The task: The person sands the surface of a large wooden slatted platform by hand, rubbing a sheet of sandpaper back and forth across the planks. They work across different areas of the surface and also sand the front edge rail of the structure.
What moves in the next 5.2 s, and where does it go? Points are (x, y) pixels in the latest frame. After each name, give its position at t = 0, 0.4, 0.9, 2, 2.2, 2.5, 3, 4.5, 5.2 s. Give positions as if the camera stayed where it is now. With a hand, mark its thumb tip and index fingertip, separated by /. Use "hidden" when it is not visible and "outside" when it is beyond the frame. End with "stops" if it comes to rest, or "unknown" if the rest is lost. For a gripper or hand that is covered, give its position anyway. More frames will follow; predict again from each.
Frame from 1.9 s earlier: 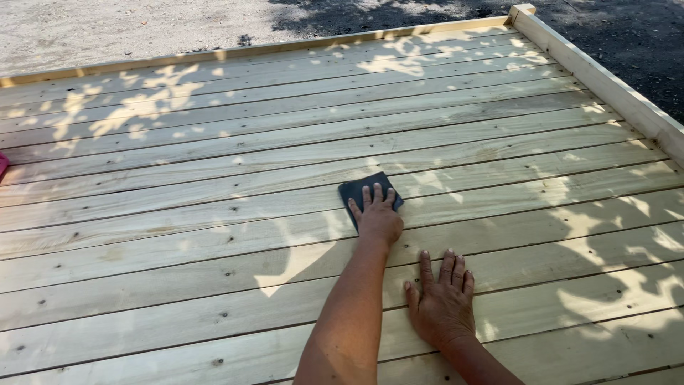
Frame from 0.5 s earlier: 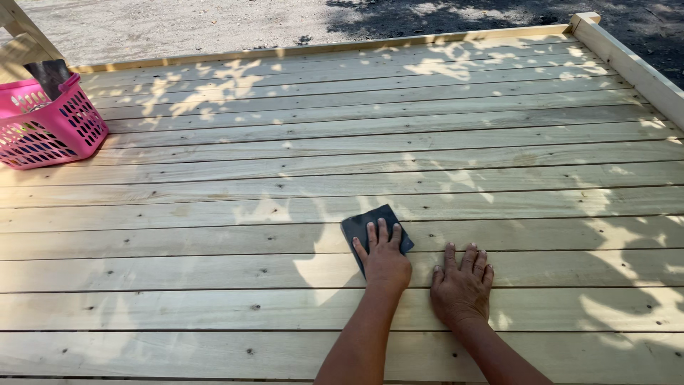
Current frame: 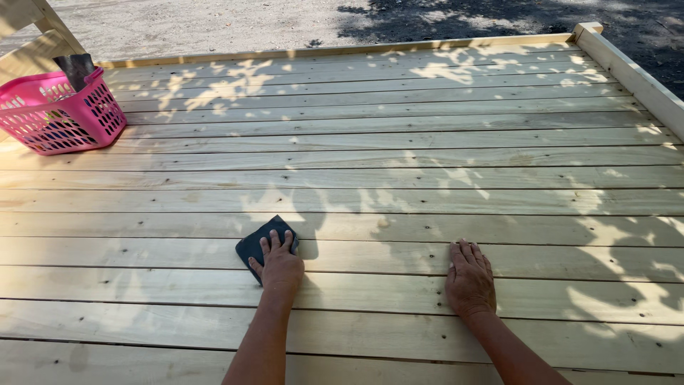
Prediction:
dark gray sandpaper sheet: (267, 248) (362, 268) (387, 286) (195, 323) (313, 314) (325, 331) (394, 365) (350, 374) (293, 368)
left hand: (296, 254)/(289, 227) (383, 288)/(387, 265) (406, 308)/(409, 275) (236, 310)/(225, 283) (338, 335)/(339, 295) (335, 368)/(351, 325) outside/(421, 367) outside outside
right hand: (452, 258)/(454, 234) (463, 270)/(460, 248) (469, 288)/(462, 260) (491, 311)/(493, 280) (490, 318)/(497, 287) (494, 327)/(500, 298) (497, 342)/(503, 312) (495, 363)/(506, 329) (493, 364)/(502, 333)

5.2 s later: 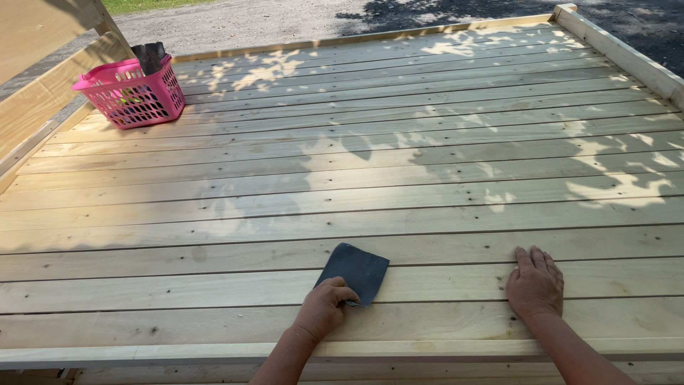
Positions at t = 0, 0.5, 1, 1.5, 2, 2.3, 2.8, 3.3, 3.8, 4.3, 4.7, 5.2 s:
dark gray sandpaper sheet: (354, 275) (423, 278) (416, 276) (392, 276) (443, 276) (333, 277) (388, 274) (385, 275) (324, 278) (269, 276) (309, 274) (307, 273)
left hand: (339, 305)/(354, 302) (416, 311)/(425, 312) (423, 308)/(432, 307) (396, 307)/(405, 307) (453, 305)/(461, 306) (328, 307)/(343, 305) (388, 304)/(399, 303) (384, 303)/(396, 304) (315, 308)/(328, 305) (264, 307)/(282, 301) (301, 303)/(318, 299) (304, 299)/(318, 299)
right hand: (513, 259)/(518, 237) (513, 261)/(514, 240) (510, 263)/(513, 240) (522, 254)/(516, 238) (541, 251)/(535, 242) (506, 255)/(501, 249) (493, 260)/(490, 253) (477, 264)/(477, 251) (465, 271)/(457, 259) (391, 297)/(382, 290) (388, 294)/(375, 298) (390, 292)/(377, 297)

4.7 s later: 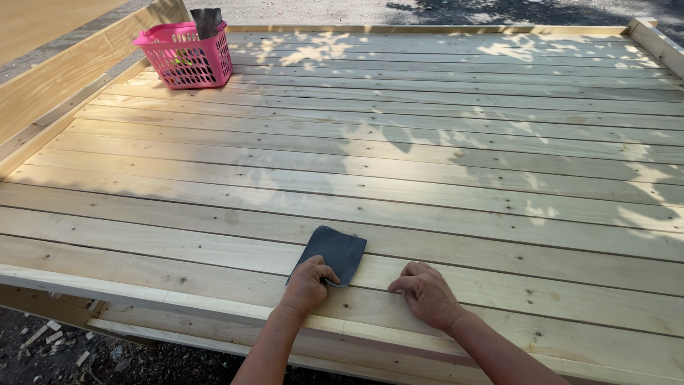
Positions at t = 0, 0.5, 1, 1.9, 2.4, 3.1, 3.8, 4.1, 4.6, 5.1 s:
dark gray sandpaper sheet: (330, 257) (328, 256) (330, 257) (330, 256) (331, 257) (322, 255) (375, 256) (364, 257) (331, 251) (333, 252)
left hand: (318, 284)/(335, 283) (322, 281)/(335, 283) (323, 283)/(336, 282) (323, 281)/(335, 281) (327, 284)/(339, 281) (325, 277)/(334, 274) (375, 282)/(386, 279) (360, 282)/(370, 280) (334, 274)/(341, 272) (334, 275)/(344, 273)
right hand: (407, 290)/(393, 292) (409, 289)/(396, 291) (411, 292)/(394, 296) (411, 293)/(409, 294) (418, 296)/(416, 294) (421, 296)/(422, 296) (417, 296)/(416, 295) (440, 287)/(444, 287) (417, 293)/(421, 300) (424, 283)/(425, 285)

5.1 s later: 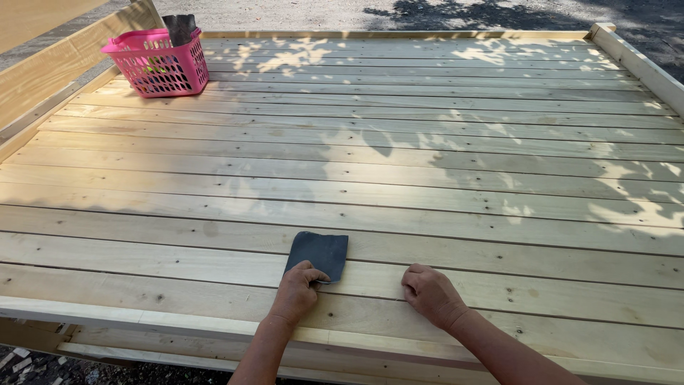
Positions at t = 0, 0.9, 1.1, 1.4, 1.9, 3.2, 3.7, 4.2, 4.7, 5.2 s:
dark gray sandpaper sheet: (316, 259) (376, 267) (377, 267) (372, 264) (378, 270) (360, 299) (427, 298) (452, 300) (403, 296) (258, 284)
left hand: (317, 282)/(327, 279) (366, 292)/(377, 281) (364, 288)/(360, 263) (372, 283)/(338, 235) (378, 296)/(371, 275) (336, 300)/(340, 297) (402, 298)/(405, 298) (416, 300)/(421, 300) (377, 296)/(376, 295) (255, 284)/(253, 281)
right hand: (407, 285)/(408, 287) (388, 282)/(389, 281) (381, 295)/(378, 273) (388, 282)/(389, 277) (398, 288)/(401, 282) (373, 298)/(371, 298) (436, 302)/(435, 298) (455, 305)/(453, 298) (410, 303)/(411, 298) (289, 288)/(287, 290)

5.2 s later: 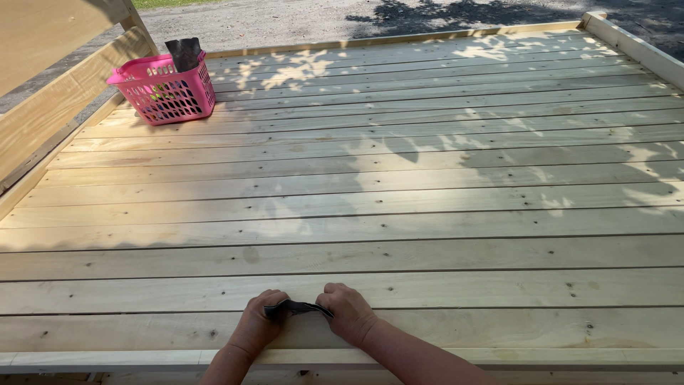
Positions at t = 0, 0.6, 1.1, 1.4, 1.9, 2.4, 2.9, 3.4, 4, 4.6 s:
dark gray sandpaper sheet: (296, 308) (335, 313) (365, 311) (360, 309) (367, 303) (369, 311) (360, 302) (366, 306) (386, 302) (494, 290)
left hand: (291, 308)/(290, 306) (313, 315)/(317, 314) (336, 313)/(343, 311) (332, 310)/(340, 309) (344, 304)/(346, 304) (345, 309)/(350, 311) (340, 305)/(345, 303) (343, 313)/(351, 308) (364, 303)/(369, 303) (459, 292)/(467, 290)
right hand: (328, 309)/(326, 311) (350, 312)/(351, 311) (375, 315)/(373, 312) (369, 313)/(372, 310) (381, 309)/(385, 304) (381, 315)/(388, 312) (377, 305)/(381, 300) (383, 304)/(383, 299) (401, 304)/(405, 300) (494, 294)/(499, 290)

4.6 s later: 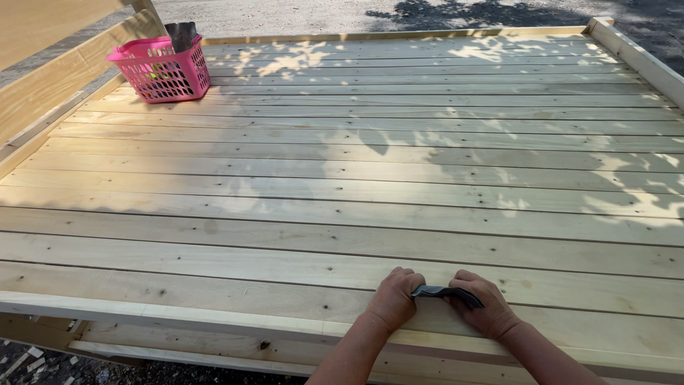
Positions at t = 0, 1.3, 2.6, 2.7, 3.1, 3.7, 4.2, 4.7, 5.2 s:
dark gray sandpaper sheet: (447, 293) (477, 297) (367, 278) (367, 279) (371, 263) (375, 267) (372, 261) stops
left hand: (413, 291)/(420, 291) (437, 293)/(447, 292) (352, 284)/(356, 278) (351, 281)/(354, 277) (357, 264)/(359, 258) (362, 272)/(366, 264) (361, 264)/(365, 256) stops
right hand: (448, 297)/(452, 293) (473, 300)/(476, 295) (380, 297)/(385, 290) (379, 297)/(382, 291) (378, 279)/(386, 270) (382, 287)/(386, 275) (379, 282)/(384, 269) (378, 281)/(391, 275) (378, 284)/(389, 273)

